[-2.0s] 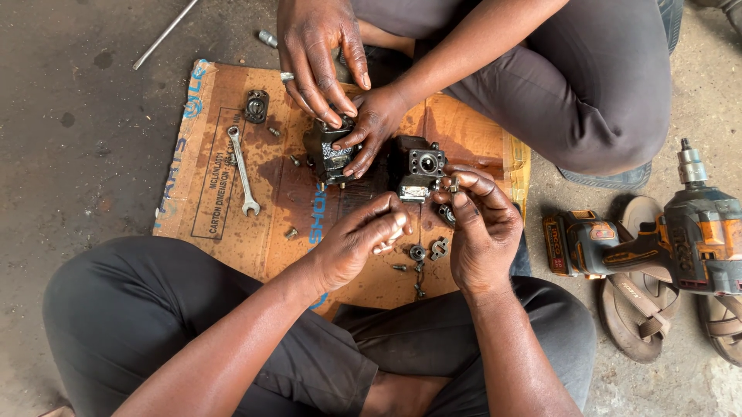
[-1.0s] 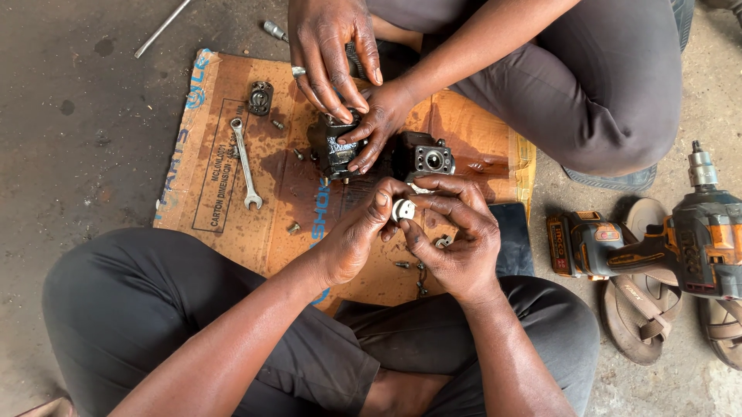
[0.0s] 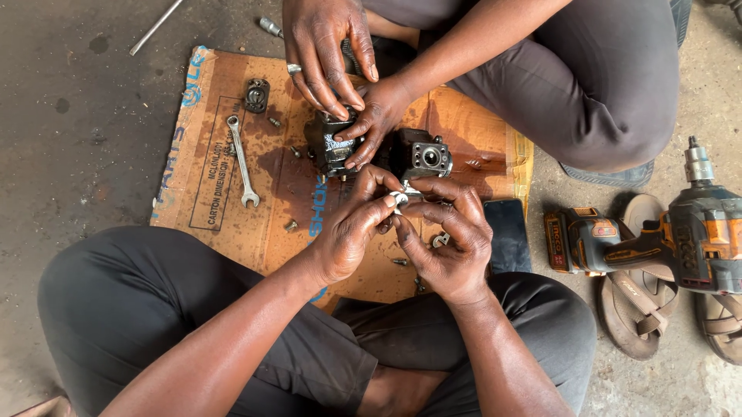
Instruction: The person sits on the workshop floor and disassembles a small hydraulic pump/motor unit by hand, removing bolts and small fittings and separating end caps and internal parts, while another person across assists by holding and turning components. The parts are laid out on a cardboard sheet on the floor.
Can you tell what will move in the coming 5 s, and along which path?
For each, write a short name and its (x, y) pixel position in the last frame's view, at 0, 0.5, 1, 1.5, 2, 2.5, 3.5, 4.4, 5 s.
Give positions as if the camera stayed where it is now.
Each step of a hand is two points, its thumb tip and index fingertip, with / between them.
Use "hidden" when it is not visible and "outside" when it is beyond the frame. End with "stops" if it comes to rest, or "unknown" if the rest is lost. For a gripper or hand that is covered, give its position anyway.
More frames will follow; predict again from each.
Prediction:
metal plunger with coil spring: (393, 207) (392, 208) (394, 209) (386, 197) (390, 202) (395, 209) (379, 198) (387, 200) (389, 172)
small round metal retainer cap: (400, 200) (400, 201) (401, 202) (414, 186) (396, 188) (399, 192) (375, 183) (386, 185) (388, 159)
left hand: (390, 199)/(397, 194) (390, 198)/(398, 194) (384, 197)/(397, 191) (371, 169)/(402, 174) (383, 181)/(404, 180) (385, 181)/(407, 186) (361, 168)/(401, 172) (386, 182)/(388, 181) (383, 157)/(383, 160)
right hand: (395, 220)/(405, 205) (398, 220)/(410, 205) (398, 218)/(415, 202) (423, 202)/(423, 190) (400, 211)/(409, 191) (411, 199)/(410, 192) (427, 191)/(427, 178) (501, 157)/(502, 151) (453, 155)/(453, 147)

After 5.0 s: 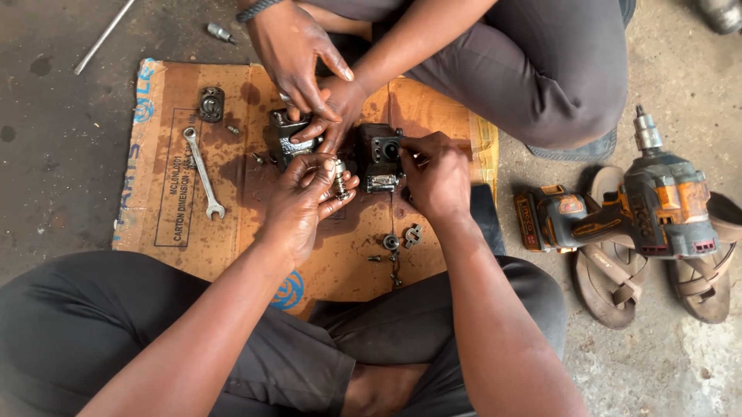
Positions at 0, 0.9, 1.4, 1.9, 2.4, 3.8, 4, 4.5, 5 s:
metal plunger with coil spring: (339, 180) (321, 204) (328, 208) (330, 207) (332, 207) (339, 206) (339, 205) (335, 209) (367, 161)
small round metal retainer cap: (336, 166) (318, 190) (325, 192) (327, 190) (329, 192) (336, 190) (337, 189) (332, 194) hidden
left hand: (330, 165)/(332, 168) (308, 192)/(314, 188) (316, 191)/(320, 190) (317, 189)/(322, 188) (319, 191)/(324, 188) (327, 192)/(333, 188) (325, 189)/(331, 187) (325, 194)/(328, 189) (370, 165)/(366, 150)
right hand: (405, 155)/(405, 147) (401, 158)/(396, 154) (396, 165)/(402, 154) (401, 162)/(398, 155) (399, 159)/(403, 156) (402, 167)/(420, 158) (413, 154)/(432, 144) (414, 214)/(437, 207) (430, 197)/(438, 191)

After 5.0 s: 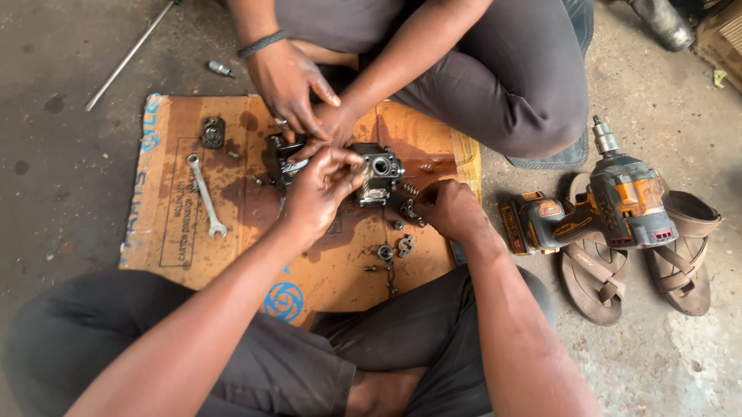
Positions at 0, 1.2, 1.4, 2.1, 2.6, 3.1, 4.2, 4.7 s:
metal plunger with coil spring: (357, 174) (318, 190) (322, 191) (323, 192) (327, 191) (326, 193) (355, 168) (373, 152)
small round metal retainer cap: hidden (313, 178) (318, 179) (319, 179) (323, 178) (324, 179) (352, 159) (372, 147)
left hand: (360, 177)/(356, 164) (310, 181)/(306, 169) (313, 182)/(311, 173) (315, 182)/(315, 171) (318, 182)/(316, 169) (317, 183)/(315, 171) (352, 165)/(348, 151) (370, 154)/(369, 141)
right hand: (417, 206)/(424, 201) (411, 176)/(403, 162) (401, 181)/(391, 170) (407, 177)/(389, 168) (406, 185)/(392, 164) (414, 162)/(408, 141) (448, 158)/(446, 143) (440, 153)/(436, 142)

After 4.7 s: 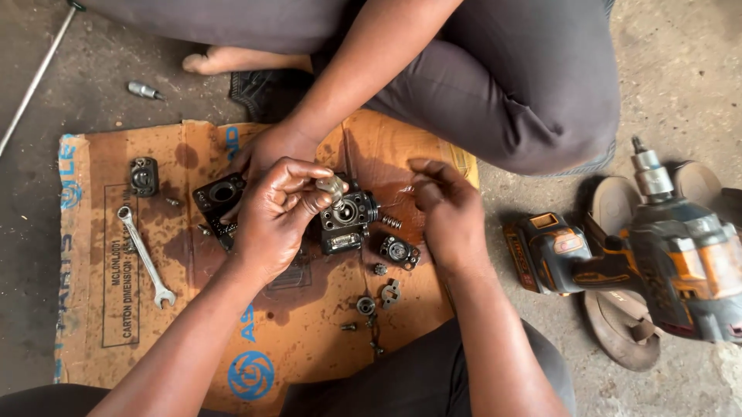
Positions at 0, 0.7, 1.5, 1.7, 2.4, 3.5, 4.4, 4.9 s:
metal plunger with coil spring: (332, 191) (336, 196) (353, 217) (355, 216) (357, 216) (347, 217) (350, 217) (354, 216)
small round metal retainer cap: (330, 185) (335, 189) (354, 212) (357, 210) (358, 211) (367, 217) (400, 189) (401, 185)
left hand: (329, 195)/(325, 177) (332, 193)/(331, 181) (354, 220)/(354, 202) (357, 220)/(354, 200) (354, 222)/(351, 198) (341, 219)/(351, 187) (352, 215)/(352, 201) (356, 222)/(358, 210)
right hand: (421, 180)/(416, 163) (395, 192)/(393, 181) (385, 201)/(386, 187) (375, 213)/(377, 196) (365, 225)/(364, 199) (370, 235)/(362, 210) (413, 187)/(404, 180) (415, 184)/(407, 176)

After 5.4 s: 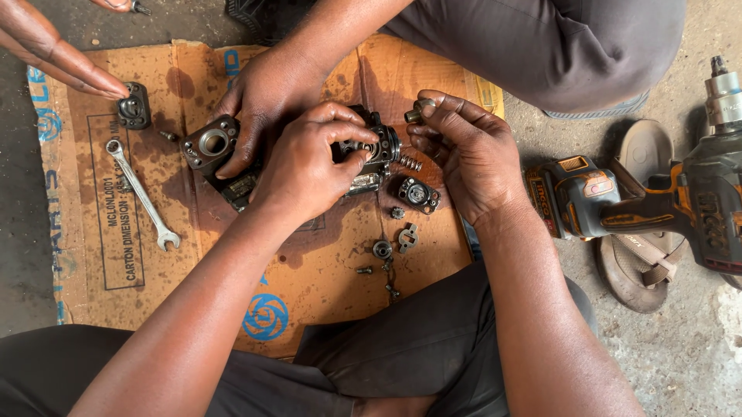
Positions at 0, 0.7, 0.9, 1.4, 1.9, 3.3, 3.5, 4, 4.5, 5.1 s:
metal plunger with coil spring: (366, 148) (350, 140) (351, 142) (351, 142) (351, 141) hidden hidden hidden hidden hidden
small round metal retainer cap: (419, 111) (385, 142) (383, 146) (382, 143) (381, 140) (374, 146) (372, 146) (382, 129) stops
left hand: (366, 155)/(370, 142) (361, 151)/(364, 130) (359, 152)/(362, 133) (358, 154)/(363, 132) (353, 148)/(362, 130) (355, 146)/(366, 127) (355, 143)/(364, 120) (348, 152)/(354, 111) (349, 149)/(362, 113) (353, 145)/(361, 112)
right hand: (434, 110)/(426, 98) (383, 159)/(379, 128) (382, 163)/(374, 128) (384, 162)/(373, 128) (386, 158)/(378, 126) (377, 159)/(376, 136) (376, 158)/(369, 130) (382, 143)/(377, 122) (386, 145)/(374, 123) (392, 140)/(378, 120)

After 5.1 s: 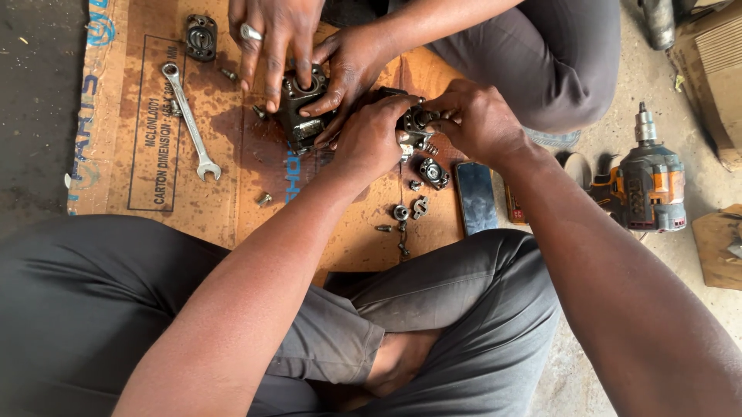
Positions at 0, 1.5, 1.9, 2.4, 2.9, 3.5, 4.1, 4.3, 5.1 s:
metal plunger with coil spring: hidden (407, 117) (410, 121) (418, 126) (426, 126) (424, 125) (422, 121) (423, 123) (442, 130)
small round metal retainer cap: (424, 117) (418, 123) (416, 127) (420, 121) (430, 121) (428, 120) (427, 117) (428, 119) (446, 125)
left hand: (402, 125)/(417, 99) (414, 128)/(421, 109) (414, 131)/(420, 112) (420, 127)/(419, 112) (426, 128)/(424, 110) (423, 128)/(420, 111) (426, 123)/(422, 108) (427, 126)/(422, 110) (439, 126)/(435, 115)
right hand: (432, 127)/(426, 110) (415, 138)/(425, 120) (414, 138)/(414, 116) (413, 136)/(414, 114) (471, 155)/(478, 136) (447, 192)/(444, 182) (435, 197)/(436, 186) (436, 196)/(435, 188) (192, 58)/(234, 39)

